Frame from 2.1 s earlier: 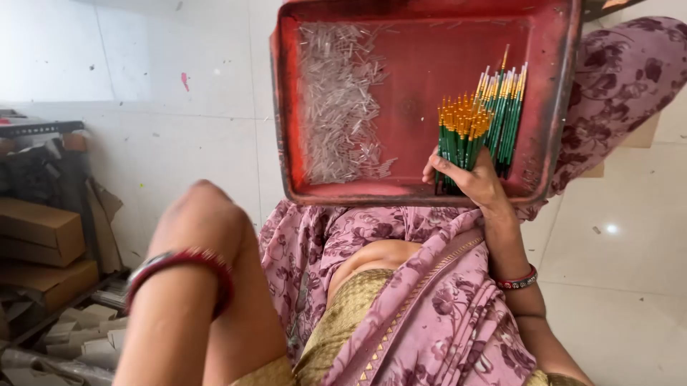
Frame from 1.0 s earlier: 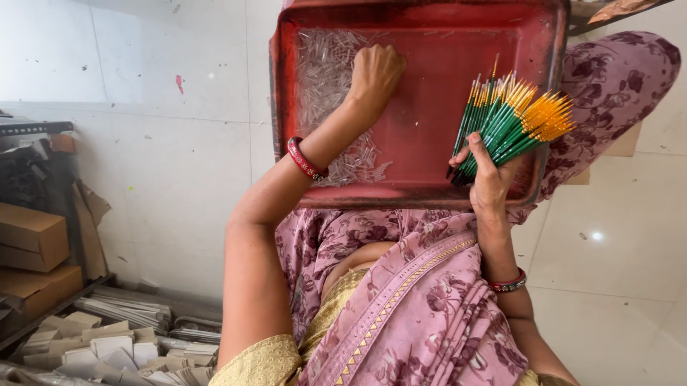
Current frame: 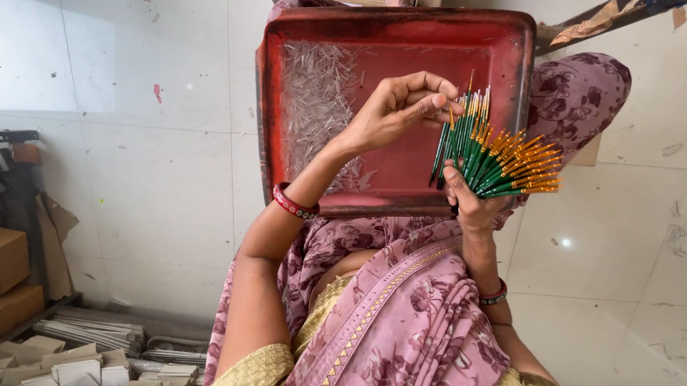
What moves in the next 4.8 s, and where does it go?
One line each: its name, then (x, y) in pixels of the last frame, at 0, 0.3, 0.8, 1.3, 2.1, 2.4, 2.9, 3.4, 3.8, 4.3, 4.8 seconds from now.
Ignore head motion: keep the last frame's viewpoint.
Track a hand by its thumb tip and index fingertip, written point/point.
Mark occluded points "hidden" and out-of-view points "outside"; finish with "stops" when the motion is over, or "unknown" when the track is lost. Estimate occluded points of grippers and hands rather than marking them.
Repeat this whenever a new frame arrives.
bunch of green paintbrushes: (498, 169) (499, 172) (503, 153) (501, 167) (502, 155) (502, 163) (484, 154) (499, 160) (504, 164) (504, 160) (491, 152)
green paintbrush: (452, 150) (452, 151) (433, 137) (437, 151) hidden hidden hidden hidden hidden hidden hidden
green paintbrush: hidden hidden hidden (455, 151) (432, 153) (432, 153) hidden hidden hidden hidden hidden
green paintbrush: hidden hidden hidden hidden (461, 146) (459, 153) (424, 139) hidden hidden hidden hidden
left hand: (439, 99)/(453, 95) (437, 94)/(453, 92) (430, 107)/(429, 91) (443, 95)/(459, 93) (444, 110)/(449, 99) (449, 100)/(465, 93) (432, 99)/(433, 75) (448, 106)/(460, 101) (453, 95)/(463, 92) (457, 106)/(466, 104) (441, 95)/(440, 78)
right hand: (452, 170)/(460, 163) (452, 169)/(460, 163) (462, 150)/(472, 148) (451, 167)/(462, 159) (456, 158)/(462, 155) (452, 165)/(462, 161) (450, 149)/(460, 143) (450, 161)/(453, 158) (457, 157)/(463, 158) (453, 154)/(461, 159) (451, 148)/(459, 150)

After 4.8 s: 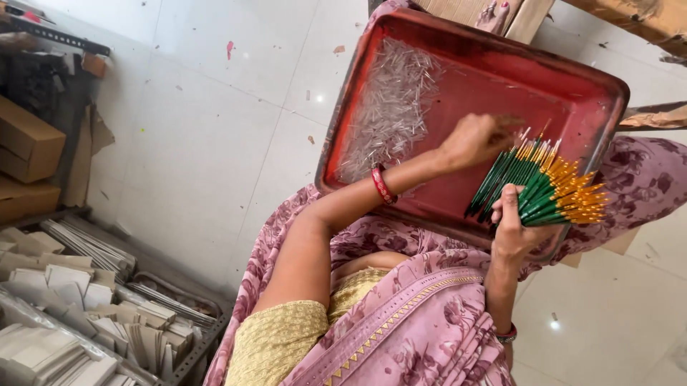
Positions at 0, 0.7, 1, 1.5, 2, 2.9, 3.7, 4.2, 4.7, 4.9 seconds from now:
bunch of green paintbrushes: (550, 200) (514, 173) (516, 171) (514, 170) (540, 176) (552, 210) (555, 207) (533, 200) (560, 200) (558, 206)
green paintbrush: hidden hidden hidden hidden hidden (514, 186) (497, 176) hidden hidden hidden
green paintbrush: hidden hidden hidden hidden hidden hidden (519, 184) (513, 176) (489, 167) (489, 167)
left hand: (515, 134)/(519, 118) (415, 47)/(419, 41) (419, 44)/(420, 44) (424, 50)/(422, 56) (426, 73)/(432, 67) (534, 136)/(545, 134) (532, 128)/(548, 129) (523, 134)/(531, 127) (522, 142)/(531, 136) (533, 130)/(547, 131)
right hand: (511, 185)/(517, 189) (484, 174)/(479, 177) (483, 174)/(478, 177) (484, 172)/(477, 175) (506, 175)/(503, 172) (506, 197)/(516, 193) (511, 196)/(515, 194) (508, 188)/(517, 191) (518, 191)/(526, 188) (510, 196)/(521, 193)

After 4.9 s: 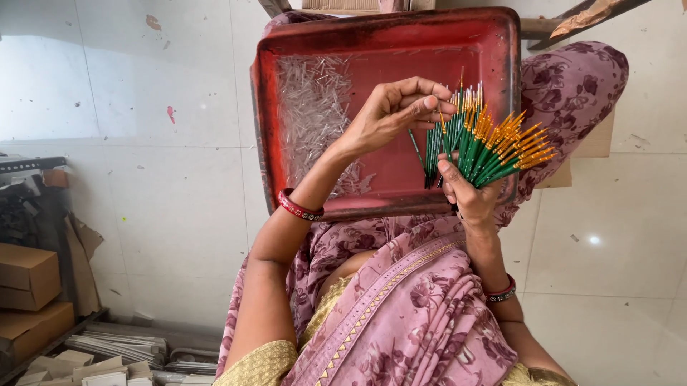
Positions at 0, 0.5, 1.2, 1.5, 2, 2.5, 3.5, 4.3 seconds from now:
bunch of green paintbrushes: (492, 155) (469, 155) (490, 154) (489, 155) (469, 146) (459, 137) (409, 148) (455, 135)
green paintbrush: (447, 148) (419, 143) hidden hidden hidden hidden hidden hidden
left hand: (429, 99)/(446, 93) (431, 104)/(439, 98) (431, 96)/(446, 90) (430, 95)/(443, 93) (404, 94)/(399, 94) (342, 83)/(341, 76) (337, 71)/(332, 76) (362, 142)/(365, 139)
right hand: (446, 163)/(455, 155) (438, 158)/(442, 153) (446, 159)/(457, 151) (444, 161)/(450, 153) (465, 146)/(473, 155) (435, 146)/(433, 149) (395, 168)/(396, 182) (431, 145)/(429, 147)

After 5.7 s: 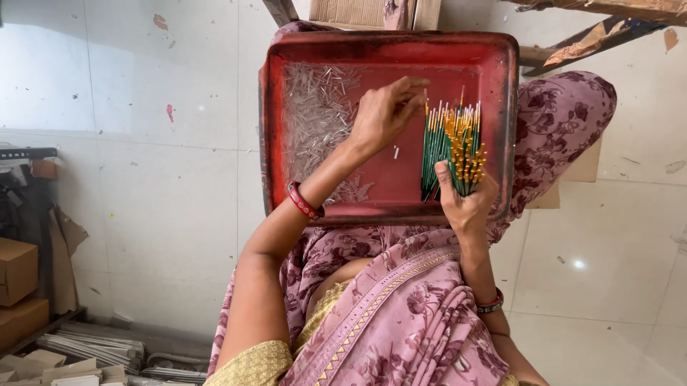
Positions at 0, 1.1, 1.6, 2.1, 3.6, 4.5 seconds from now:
bunch of green paintbrushes: (466, 166) (464, 164) (489, 170) (491, 172) (479, 155) (495, 173)
left hand: (424, 99)/(428, 86) (429, 107)/(431, 89) (436, 110)/(453, 105) (444, 113)/(455, 112) (427, 116)/(428, 100) (447, 121)/(454, 120)
right hand: (442, 165)/(447, 167) (442, 162)/(451, 157) (450, 172)/(453, 166) (449, 172)/(457, 167) (456, 157)/(463, 152) (453, 169)/(461, 166)

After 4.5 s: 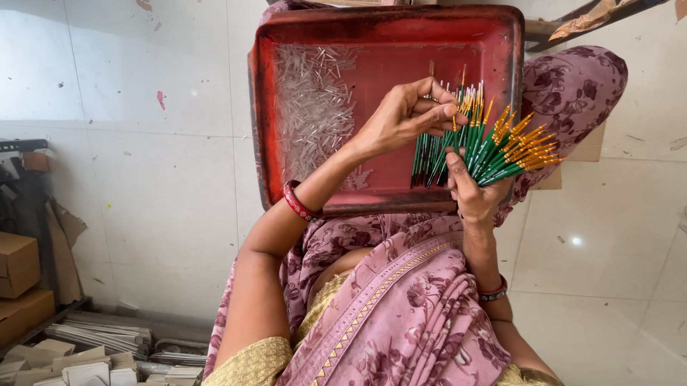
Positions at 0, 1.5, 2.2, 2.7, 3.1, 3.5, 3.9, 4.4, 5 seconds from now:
bunch of green paintbrushes: (498, 157) (452, 137) (465, 134) (498, 140) (487, 157) (492, 163) (483, 161) (494, 154) (497, 162)
green paintbrush: hidden hidden hidden hidden hidden (446, 147) (445, 143) (418, 154) hidden
left hand: (447, 103)/(454, 101) (338, 72)/(339, 70) (344, 77)/(341, 73) (380, 85)/(379, 68) (420, 94)/(432, 85) (428, 88)/(444, 84) (437, 106)/(444, 93) (435, 107)/(449, 96) (443, 108)/(454, 102)
right hand: (453, 153)/(462, 150) (428, 149)/(422, 152) (440, 144)/(432, 143) (466, 143)/(463, 136) (449, 161)/(450, 157) (445, 167)/(453, 164) (444, 161)/(447, 160) (455, 159)/(458, 155) (453, 162)/(456, 160)

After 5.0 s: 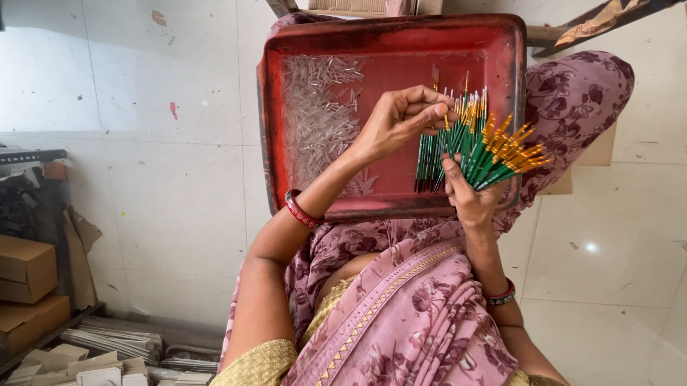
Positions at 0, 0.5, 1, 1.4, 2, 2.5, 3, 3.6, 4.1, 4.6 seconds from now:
bunch of green paintbrushes: (495, 160) (498, 149) (496, 165) (464, 153) (499, 156) (484, 157) (498, 152) (491, 160) (504, 149) (499, 157)
left hand: (439, 107)/(451, 101) (428, 114)/(429, 105) (429, 94)/(446, 87) (430, 100)/(435, 85) (437, 103)/(448, 96) (442, 110)/(449, 102) (439, 119)/(440, 109) (444, 106)/(451, 104) (437, 113)/(432, 97) (437, 94)/(453, 90)
right hand: (451, 160)/(455, 158) (464, 150)/(460, 147) (450, 167)/(455, 163) (449, 156)/(453, 151) (454, 160)/(455, 157) (450, 155)/(455, 152) (464, 156)/(467, 146) (452, 160)/(456, 153) (470, 148)/(473, 136) (455, 161)/(461, 155)

